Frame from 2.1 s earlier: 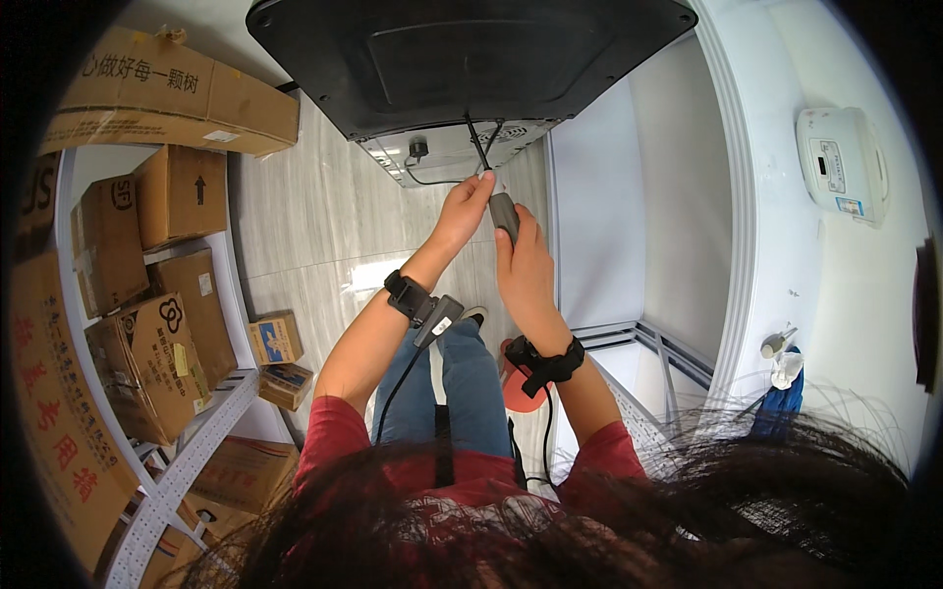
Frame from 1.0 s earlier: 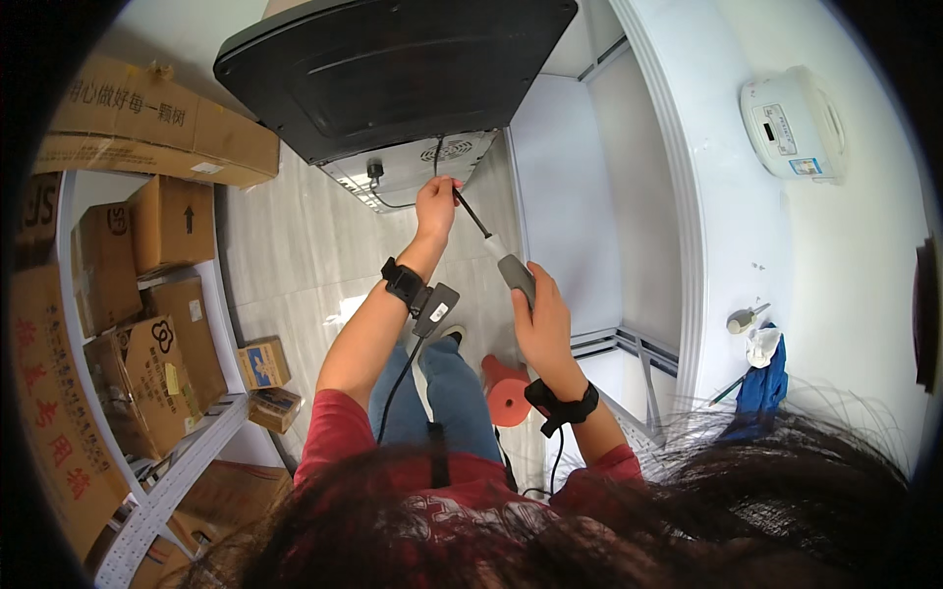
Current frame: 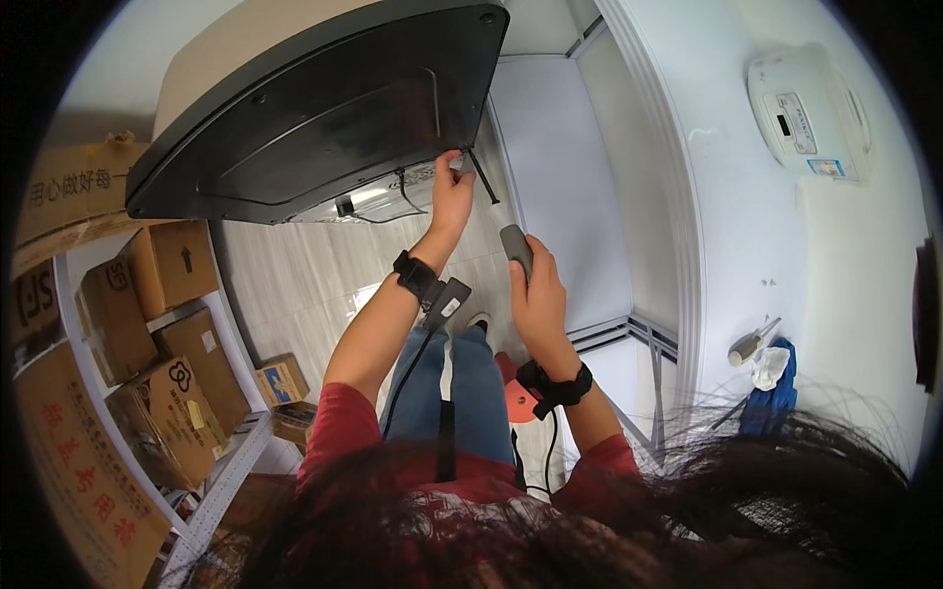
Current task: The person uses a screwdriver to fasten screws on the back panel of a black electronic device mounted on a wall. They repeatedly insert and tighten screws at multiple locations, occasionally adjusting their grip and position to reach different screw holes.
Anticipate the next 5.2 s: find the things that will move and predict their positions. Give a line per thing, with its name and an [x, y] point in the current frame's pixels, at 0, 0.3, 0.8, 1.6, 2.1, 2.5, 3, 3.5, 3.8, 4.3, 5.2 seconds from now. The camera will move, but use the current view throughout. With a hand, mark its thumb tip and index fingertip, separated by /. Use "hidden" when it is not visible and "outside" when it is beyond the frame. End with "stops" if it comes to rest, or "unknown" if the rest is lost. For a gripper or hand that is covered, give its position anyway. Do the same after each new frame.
large gray-and-white screwdriver with black shaft: [507, 221] [506, 215] [507, 221] [534, 227] [521, 195] [519, 194] [517, 192] [524, 193] [523, 188] [511, 194] [517, 196]
left hand: [473, 173]/[459, 153] [472, 173]/[459, 154] [469, 168]/[459, 154] [470, 151]/[477, 142] [476, 131]/[468, 121] [474, 133]/[468, 122] [475, 134]/[468, 122] [479, 136]/[470, 123] [479, 139]/[486, 152] [507, 184]/[524, 223] [524, 189]/[534, 214]
right hand: [515, 263]/[530, 236] [516, 258]/[528, 232] [519, 265]/[533, 238] [552, 284]/[566, 254] [538, 256]/[555, 222] unknown

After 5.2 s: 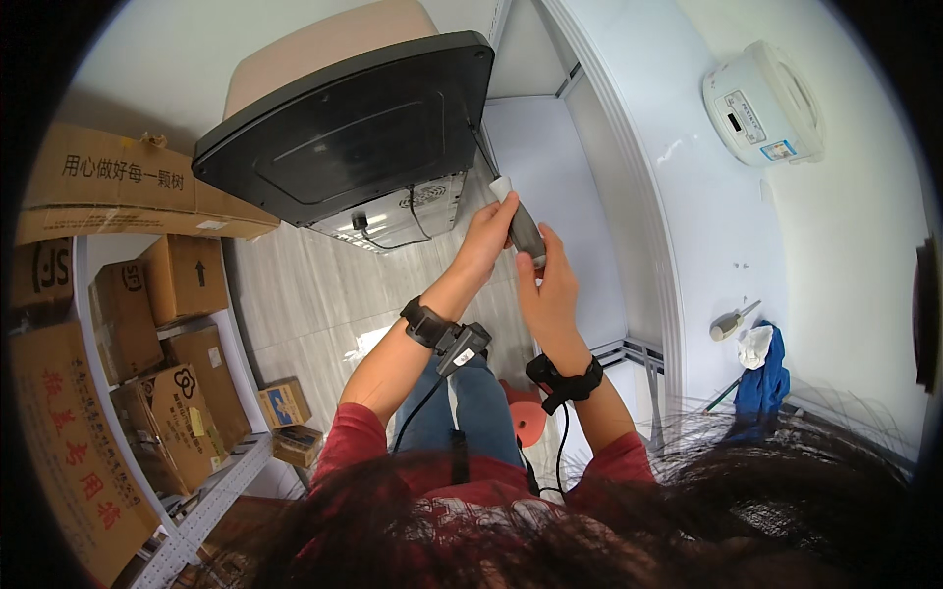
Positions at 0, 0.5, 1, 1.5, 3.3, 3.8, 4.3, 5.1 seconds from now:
large gray-and-white screwdriver with black shaft: [507, 197] [511, 195] [511, 196] [510, 198] [675, 358] [720, 393] [736, 367] [744, 311]
small olive-handled screwdriver with silver shaft: [732, 320] [732, 320] [732, 320] [732, 320] [732, 320] [732, 320] [732, 320] [730, 269]
left hand: [513, 192]/[522, 215] [508, 190]/[515, 211] [503, 180]/[519, 198] [510, 178]/[519, 203] [683, 233]/[683, 256] [738, 280]/[731, 300] [717, 274]/[704, 276] [704, 243]/[708, 238]
right hand: [518, 259]/[536, 231] [523, 254]/[543, 221] [517, 249]/[539, 216] [517, 249]/[536, 221] [652, 409]/[683, 385] [691, 436]/[722, 418] [704, 402]/[732, 394] [714, 323]/[726, 329]

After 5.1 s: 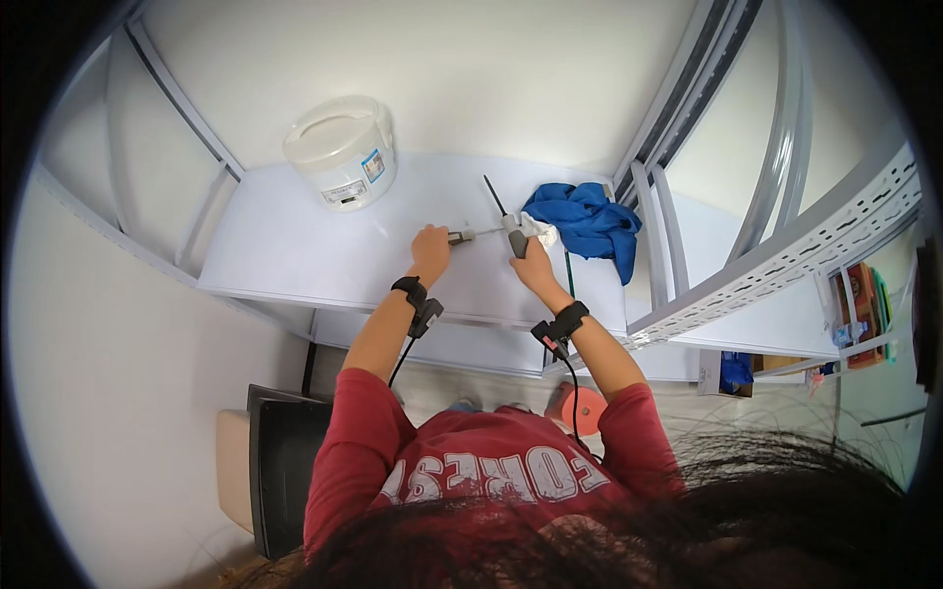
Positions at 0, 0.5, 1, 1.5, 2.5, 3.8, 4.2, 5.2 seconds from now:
large gray-and-white screwdriver with black shaft: [510, 224] [500, 220] [508, 237] [506, 240] [435, 319] [380, 510] [373, 471] [373, 391]
small olive-handled screwdriver with silver shaft: [466, 236] [462, 219] stops
left hand: [446, 246]/[442, 240] [444, 227]/[443, 214] [493, 265]/[503, 244] [487, 270]/[497, 244] [408, 356]/[403, 358] [361, 527]/[347, 530] [360, 489]/[347, 491] [358, 415]/[339, 417]
right hand: [509, 259]/[521, 245] [499, 253]/[513, 240] [502, 273]/[518, 261] [496, 274]/[514, 262] [461, 351]/[456, 324] [404, 516]/[396, 499] [395, 473]/[383, 458] [392, 384]/[383, 379]

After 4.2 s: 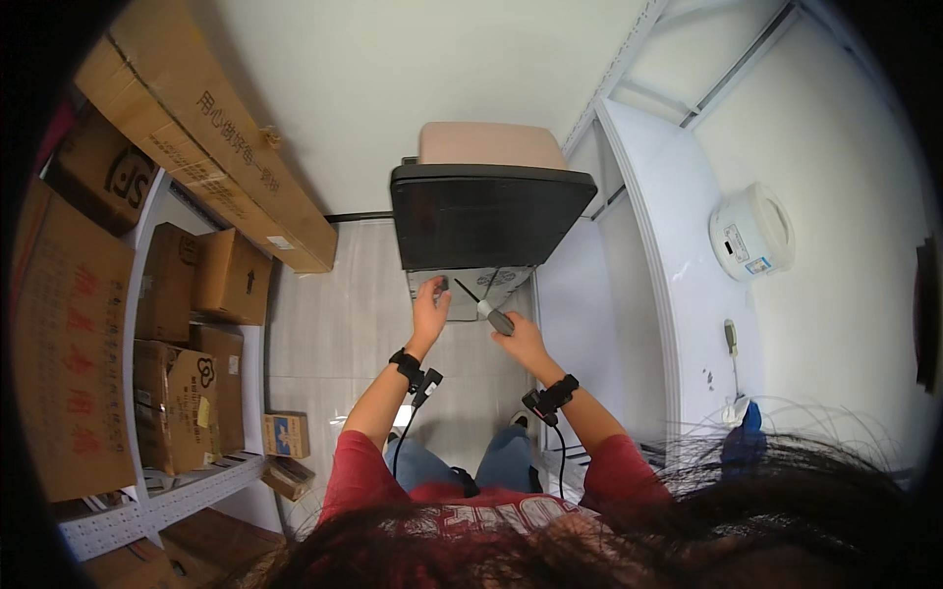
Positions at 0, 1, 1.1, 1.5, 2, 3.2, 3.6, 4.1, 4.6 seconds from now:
large gray-and-white screwdriver with black shaft: [485, 308] [560, 295] [560, 295] [561, 298] [561, 298] [558, 301] [559, 300] [559, 301] [550, 305]
left hand: [447, 293]/[439, 277] [518, 281]/[521, 261] [516, 280]/[520, 261] [521, 277]/[522, 256] [523, 278]/[523, 256] [519, 273]/[519, 251] stops
right hand: [492, 333]/[501, 317] [568, 314]/[574, 303] [568, 315]/[575, 305] [568, 316]/[575, 307] [568, 315]/[575, 306] [565, 318]/[573, 309] [565, 318]/[573, 309] [565, 318]/[573, 309] [554, 318]/[557, 313]

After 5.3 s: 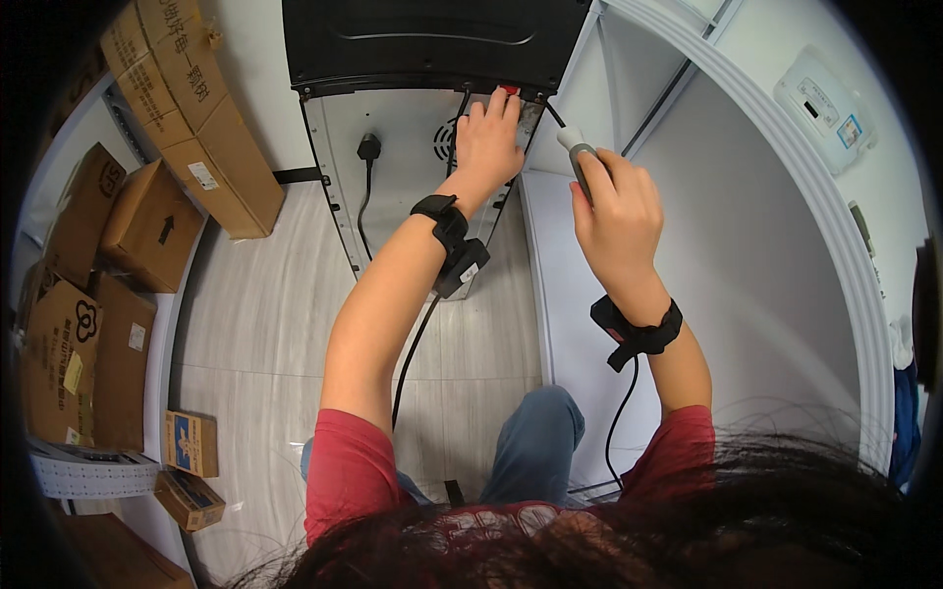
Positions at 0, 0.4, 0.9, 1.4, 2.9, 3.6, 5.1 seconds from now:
right hand: [578, 181]/[584, 154] [558, 183]/[583, 155] [557, 183]/[585, 155] [576, 179]/[606, 153] [562, 195]/[561, 167] [576, 187]/[582, 156] [569, 181]/[582, 152]

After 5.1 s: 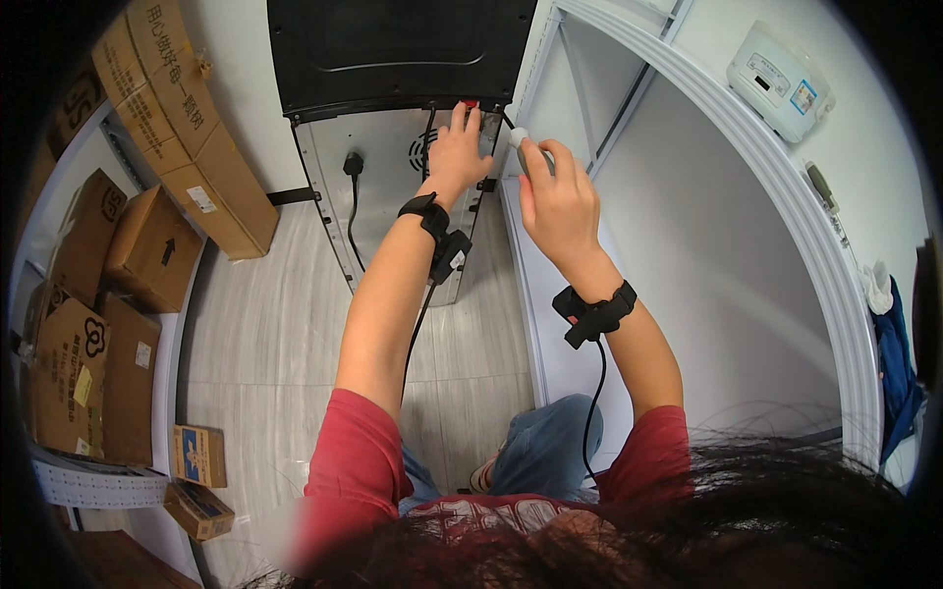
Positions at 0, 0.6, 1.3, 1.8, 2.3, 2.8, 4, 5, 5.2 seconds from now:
large gray-and-white screwdriver with black shaft: [519, 138] [525, 161] [527, 145] [527, 159] [534, 160] [527, 165] [525, 156] [520, 155] [526, 161]
left hand: [485, 161]/[474, 109] [515, 173]/[531, 139] [522, 165]/[527, 130] [531, 171]/[535, 139] [528, 186]/[538, 142] [520, 183]/[522, 154] [520, 185]/[530, 156] stops
right hand: [520, 175]/[527, 149] [526, 187]/[542, 154] [533, 181]/[538, 148] [533, 194]/[539, 163] [539, 194]/[547, 160] [521, 186]/[539, 160] [526, 194]/[536, 171] [522, 194]/[532, 170] [526, 192]/[535, 162]

